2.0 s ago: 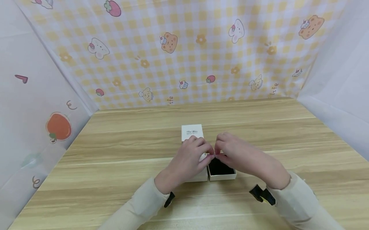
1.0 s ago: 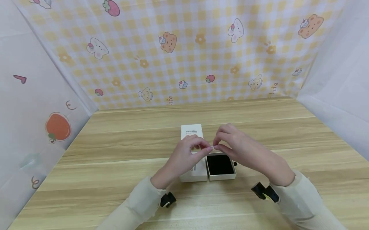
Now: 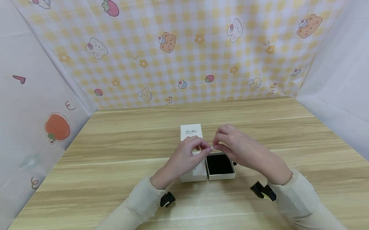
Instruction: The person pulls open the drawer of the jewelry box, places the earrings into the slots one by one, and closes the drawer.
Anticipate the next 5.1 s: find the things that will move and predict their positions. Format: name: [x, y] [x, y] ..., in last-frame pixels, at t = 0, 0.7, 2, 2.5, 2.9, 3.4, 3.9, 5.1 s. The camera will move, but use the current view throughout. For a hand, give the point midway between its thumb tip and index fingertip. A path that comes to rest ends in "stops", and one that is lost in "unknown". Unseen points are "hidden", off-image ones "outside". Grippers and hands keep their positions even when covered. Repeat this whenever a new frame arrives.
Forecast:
small silver stud earring: [212, 148] [215, 150] [215, 162] stops
left hand: [209, 152] [210, 160] [210, 166] [209, 166] unknown
right hand: [214, 148] [217, 150] [216, 162] [214, 162] [214, 161] [215, 161] stops

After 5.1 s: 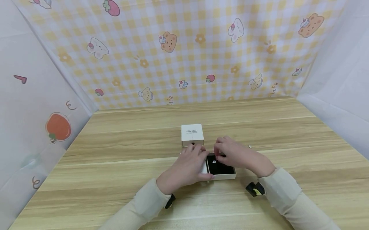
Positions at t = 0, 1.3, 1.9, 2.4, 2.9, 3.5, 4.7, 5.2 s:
left hand: [210, 166] [210, 166] [210, 166] [210, 166] [210, 166] [210, 166] [211, 151] [211, 153]
right hand: [217, 158] [237, 139] [249, 144] [251, 144] [251, 145] [247, 144] [214, 150] [213, 149]

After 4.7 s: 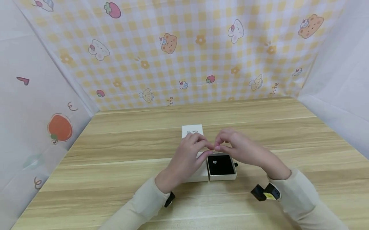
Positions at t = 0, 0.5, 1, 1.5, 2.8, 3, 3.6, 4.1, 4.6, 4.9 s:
small silver stud earring: hidden hidden [214, 147] [212, 147] [213, 147] [214, 147] [216, 154] [217, 161] [217, 167] [216, 168]
left hand: [211, 152] [212, 153] [210, 150] [208, 149] [209, 150] [208, 150] [210, 156] [211, 163] [211, 166] [211, 166]
right hand: [214, 150] [213, 150] [214, 147] [213, 147] [215, 149] [216, 149] [218, 156] [218, 162] [218, 167] [218, 168]

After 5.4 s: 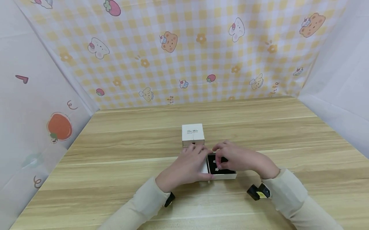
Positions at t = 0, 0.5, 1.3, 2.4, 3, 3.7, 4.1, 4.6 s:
right hand: [218, 169] [218, 169] [219, 167] [217, 166] [217, 166] [219, 158] [220, 157] [222, 164]

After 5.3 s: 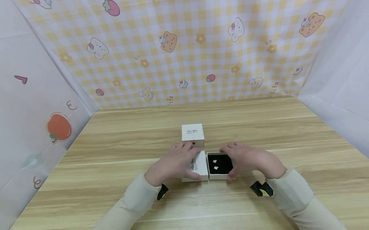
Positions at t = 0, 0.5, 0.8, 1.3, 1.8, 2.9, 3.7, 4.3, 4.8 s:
right hand: [222, 166] [222, 166] [221, 166] [220, 167] [219, 166] [218, 165] [216, 166] [215, 165] [213, 165]

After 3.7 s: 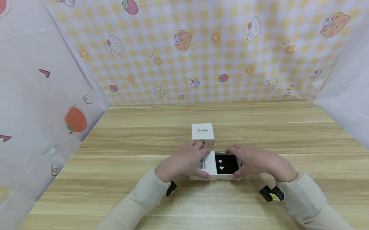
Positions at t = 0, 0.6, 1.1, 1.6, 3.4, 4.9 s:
right hand: [226, 167] [224, 166] [223, 166] [222, 165] [216, 165] [223, 162]

